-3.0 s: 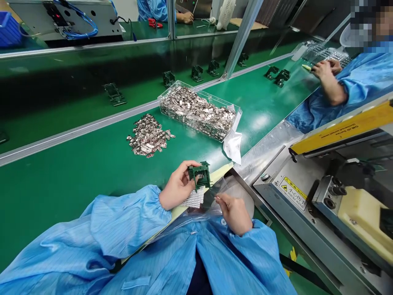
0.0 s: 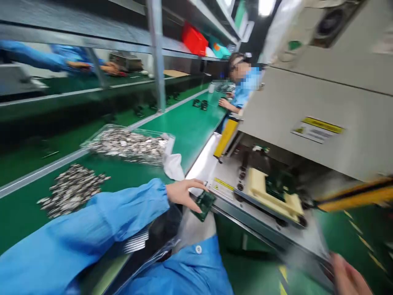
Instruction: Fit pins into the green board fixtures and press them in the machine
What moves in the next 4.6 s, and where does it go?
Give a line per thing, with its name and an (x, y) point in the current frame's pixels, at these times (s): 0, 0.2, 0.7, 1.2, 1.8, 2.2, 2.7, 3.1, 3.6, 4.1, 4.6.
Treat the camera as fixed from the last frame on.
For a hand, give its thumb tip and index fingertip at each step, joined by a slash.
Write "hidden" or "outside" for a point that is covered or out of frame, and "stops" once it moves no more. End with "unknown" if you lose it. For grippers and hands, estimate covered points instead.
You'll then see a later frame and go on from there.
green plastic fixture: (203, 205) (174, 178) (103, 114) (96, 126) stops
green plastic fixture: (47, 147) (47, 147) (47, 147) (19, 189) outside outside (104, 234) (110, 239) (108, 241) (121, 229) (140, 208)

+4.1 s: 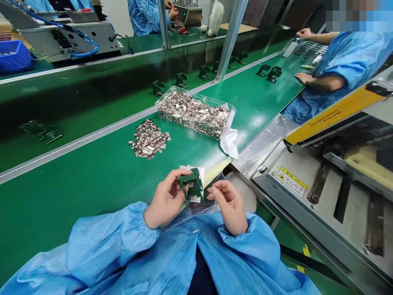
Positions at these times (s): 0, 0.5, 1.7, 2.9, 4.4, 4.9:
green plastic fixture: outside outside outside outside (262, 190) (233, 137)
green plastic fixture: (191, 184) (201, 172) (200, 174) outside outside hidden
left hand: (190, 186)/(191, 174) (199, 177)/(200, 165) (199, 179)/(200, 168) outside (263, 194)/(275, 181) (224, 147)/(231, 124)
right hand: (210, 187)/(211, 189) (200, 197)/(197, 207) (210, 179)/(203, 179) outside (366, 190)/(346, 174) unknown

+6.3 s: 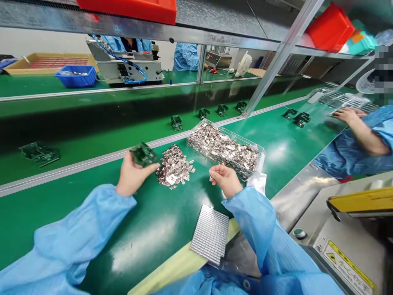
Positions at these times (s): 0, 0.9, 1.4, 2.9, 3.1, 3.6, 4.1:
green plastic fixture: (144, 155) (212, 222) (215, 227) (228, 254) (219, 222) (223, 214) (222, 218)
left hand: (157, 164)/(140, 155) (220, 244)/(210, 213) (217, 240)/(213, 218) (224, 260)/(228, 241) (226, 232)/(220, 214) (226, 224)/(222, 206) (226, 226)/(223, 209)
right hand: (206, 170)/(209, 173) (223, 232)/(221, 234) (221, 231)/(219, 232) (240, 260)/(238, 261) (246, 252)/(235, 249) (220, 257)/(214, 264) (232, 256)/(230, 260)

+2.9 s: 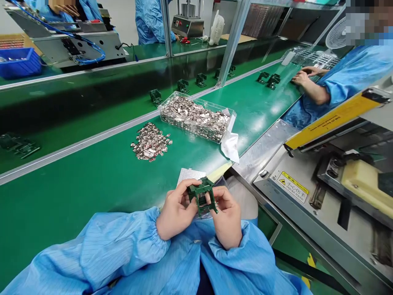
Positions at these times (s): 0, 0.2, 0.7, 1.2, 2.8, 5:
green plastic fixture: hidden hidden (392, 210) (392, 210) (392, 210) (135, 95)
green plastic fixture: (202, 195) (194, 175) (199, 170) (197, 172) (350, 261) hidden
left hand: (198, 199)/(200, 185) (197, 179)/(193, 168) (200, 176)/(197, 163) (199, 176)/(197, 164) (288, 221)/(308, 196) (139, 99)/(130, 90)
right hand: (208, 194)/(208, 197) (217, 191)/(211, 193) (199, 202)/(197, 209) (211, 200)/(209, 204) outside/(385, 246) unknown

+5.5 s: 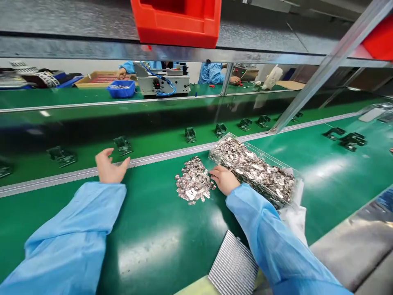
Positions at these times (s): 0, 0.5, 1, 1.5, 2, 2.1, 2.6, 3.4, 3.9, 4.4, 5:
green plastic fixture: (123, 146) (124, 144) (244, 269) (248, 283) (240, 280) (240, 280) outside (256, 261) (249, 250) (251, 258) (257, 271)
left hand: (132, 158)/(116, 146) (138, 151)/(125, 142) outside/(235, 249) outside/(245, 264) (240, 285)/(238, 260) (239, 285)/(237, 260) outside/(245, 279) (262, 278)/(260, 253) (269, 276)/(252, 243) (263, 282)/(252, 250) outside/(258, 266)
right hand: (212, 175)/(207, 175) (238, 200)/(238, 201) (272, 293)/outside (255, 286)/(252, 291) (251, 284)/(250, 289) (251, 284)/(252, 291) outside outside outside outside (267, 287)/outside

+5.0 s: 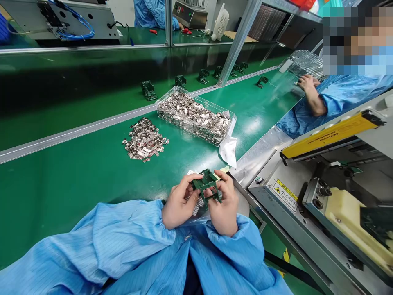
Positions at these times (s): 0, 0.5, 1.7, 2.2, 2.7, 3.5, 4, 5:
green plastic fixture: (377, 225) (377, 225) (255, 203) (258, 203) (136, 103) (116, 98) stops
green plastic fixture: (207, 185) (223, 204) (363, 218) (363, 218) hidden hidden hidden hidden
green plastic fixture: hidden hidden hidden outside outside outside (41, 148) (192, 177)
left hand: (201, 193)/(202, 178) (237, 222)/(244, 194) (265, 219)/(270, 197) (268, 214)/(269, 197) (140, 116)/(131, 97) outside unknown
right hand: (206, 186)/(208, 190) (244, 243)/(253, 201) outside unknown

